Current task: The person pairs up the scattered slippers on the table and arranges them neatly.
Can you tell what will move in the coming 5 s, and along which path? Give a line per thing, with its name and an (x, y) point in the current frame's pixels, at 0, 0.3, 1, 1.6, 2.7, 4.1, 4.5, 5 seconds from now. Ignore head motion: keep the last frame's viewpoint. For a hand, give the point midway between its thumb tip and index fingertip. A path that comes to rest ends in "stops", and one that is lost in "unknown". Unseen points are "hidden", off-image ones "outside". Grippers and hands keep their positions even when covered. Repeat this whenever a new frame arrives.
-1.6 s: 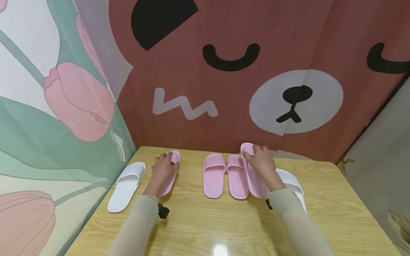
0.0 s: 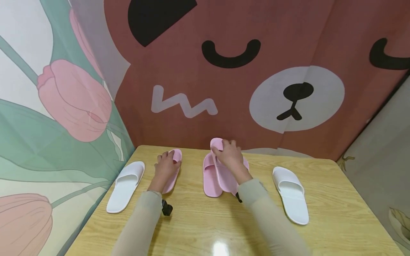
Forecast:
pink slipper: (223, 166) (217, 166) (206, 167) (198, 168) (193, 170) (190, 174) stops
right hand: (219, 144) (214, 144) (203, 145) (195, 147) (192, 151) (187, 156) (186, 158) (186, 160)

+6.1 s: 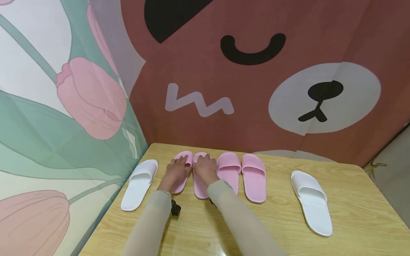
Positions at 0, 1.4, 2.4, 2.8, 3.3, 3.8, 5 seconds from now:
left hand: (191, 161) (188, 159) (179, 160) (173, 160) (169, 162) (164, 164) (156, 170)
right hand: (199, 161) (202, 157) (207, 154) (209, 153) (213, 152) (218, 153) (235, 154)

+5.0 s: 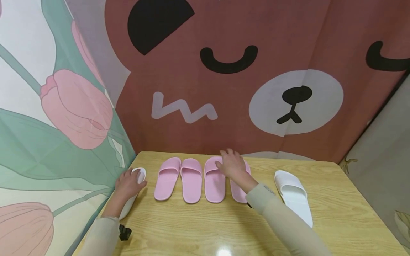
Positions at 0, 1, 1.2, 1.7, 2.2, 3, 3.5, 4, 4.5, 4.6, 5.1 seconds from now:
right hand: (220, 156) (233, 157) (236, 157) (247, 159) (260, 162) (271, 166) (278, 170) (281, 172) (285, 175) stops

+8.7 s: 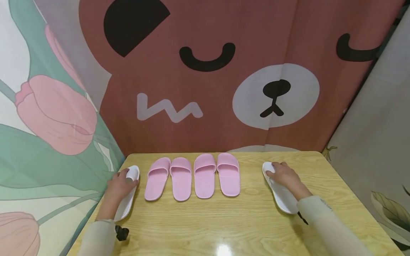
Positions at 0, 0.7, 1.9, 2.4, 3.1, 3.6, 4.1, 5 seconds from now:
white slipper: (126, 193) (136, 191) (156, 188) (164, 187) (179, 184) (184, 184) (192, 182) (208, 181)
white slipper: (281, 188) (285, 184) (287, 183) (288, 182) (285, 180) (283, 179) stops
left hand: (133, 176) (143, 173) (162, 169) (170, 168) (185, 165) (191, 165) (200, 164) (216, 163)
right hand: (272, 168) (277, 164) (279, 163) (279, 162) (278, 160) (276, 159) stops

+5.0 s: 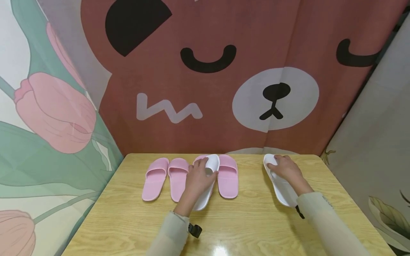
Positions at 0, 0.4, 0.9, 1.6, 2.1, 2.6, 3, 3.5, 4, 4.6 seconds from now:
white slipper: (206, 182) (209, 182) (217, 180) (228, 180) (234, 180) (241, 180) (245, 181) (248, 181) (253, 181) (254, 182)
left hand: (214, 165) (217, 164) (225, 163) (237, 163) (243, 163) (250, 163) (254, 165) (257, 166) (261, 166) (261, 170)

